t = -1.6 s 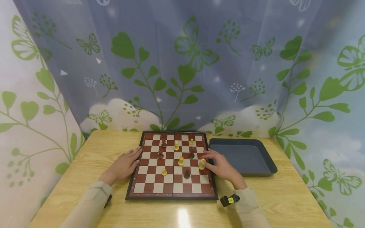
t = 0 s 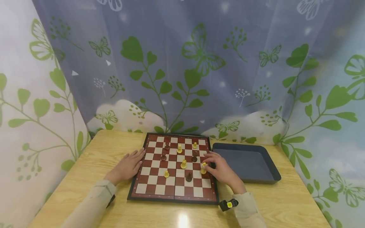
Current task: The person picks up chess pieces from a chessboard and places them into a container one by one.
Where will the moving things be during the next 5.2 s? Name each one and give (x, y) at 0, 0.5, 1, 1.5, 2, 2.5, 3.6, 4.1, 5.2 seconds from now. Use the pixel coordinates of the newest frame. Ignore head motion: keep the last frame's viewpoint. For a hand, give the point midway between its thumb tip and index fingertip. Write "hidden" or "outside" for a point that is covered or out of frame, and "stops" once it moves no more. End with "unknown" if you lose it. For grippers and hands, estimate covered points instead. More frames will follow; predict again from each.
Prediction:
tall yellow chess piece: (204, 168) (203, 163) (205, 161) (209, 158) (213, 157) (216, 156) (223, 151) (226, 150) (233, 154)
right hand: (202, 163) (201, 158) (204, 156) (207, 153) (211, 152) (215, 151) (222, 147) (225, 147) (231, 149)

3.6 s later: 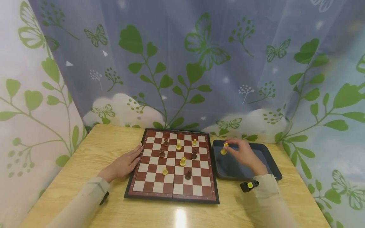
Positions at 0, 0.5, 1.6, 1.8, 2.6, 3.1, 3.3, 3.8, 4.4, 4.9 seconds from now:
tall yellow chess piece: (224, 149) (228, 149) (234, 152) stops
right hand: (222, 145) (226, 145) (232, 147) (232, 148) (229, 146) (222, 152) (218, 154) (205, 162) (189, 169) (187, 170)

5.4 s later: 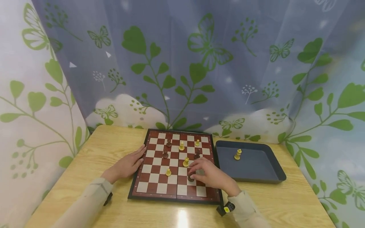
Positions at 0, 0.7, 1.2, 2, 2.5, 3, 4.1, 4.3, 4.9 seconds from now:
dark brown chess piece: (191, 176) (192, 176) (194, 174) (205, 167) (217, 165) (232, 165) (249, 157) (248, 156) (245, 156)
right hand: (190, 173) (191, 170) (193, 168) (204, 161) (217, 159) (230, 159) (246, 151) (246, 149) (243, 150)

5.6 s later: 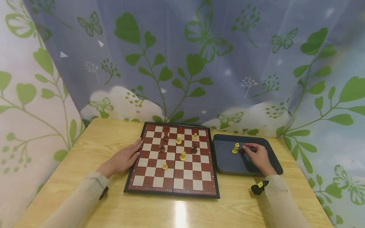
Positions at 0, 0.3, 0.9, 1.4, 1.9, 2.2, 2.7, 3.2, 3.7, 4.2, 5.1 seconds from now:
tall dark brown chess piece: (194, 149) (194, 149) (194, 149) (194, 149) (194, 149) (194, 150) (202, 143) (225, 152) (242, 152) (243, 152) (253, 163)
right hand: (240, 144) (239, 140) (226, 138) (206, 142) (194, 143) (193, 143) (199, 139) (223, 146) (239, 145) (242, 146) (238, 143)

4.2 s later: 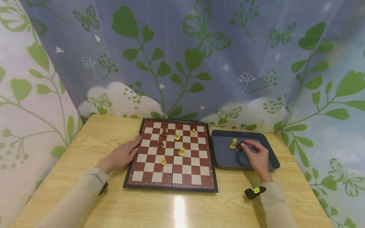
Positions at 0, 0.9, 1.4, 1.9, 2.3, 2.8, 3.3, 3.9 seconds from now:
tall dark brown chess piece: (241, 148) (251, 158) (257, 165) stops
right hand: (240, 141) (236, 138) (221, 137) (203, 139) (189, 140) (180, 150) stops

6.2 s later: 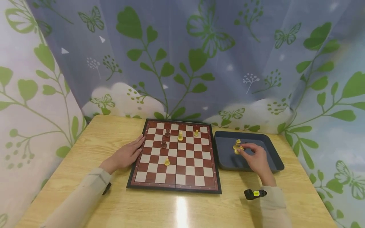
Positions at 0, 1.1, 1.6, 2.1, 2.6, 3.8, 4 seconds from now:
yellow chess bishop: (239, 150) (248, 150) stops
right hand: (236, 146) (244, 146) (245, 145) (246, 144) (231, 141) (167, 161) (167, 160)

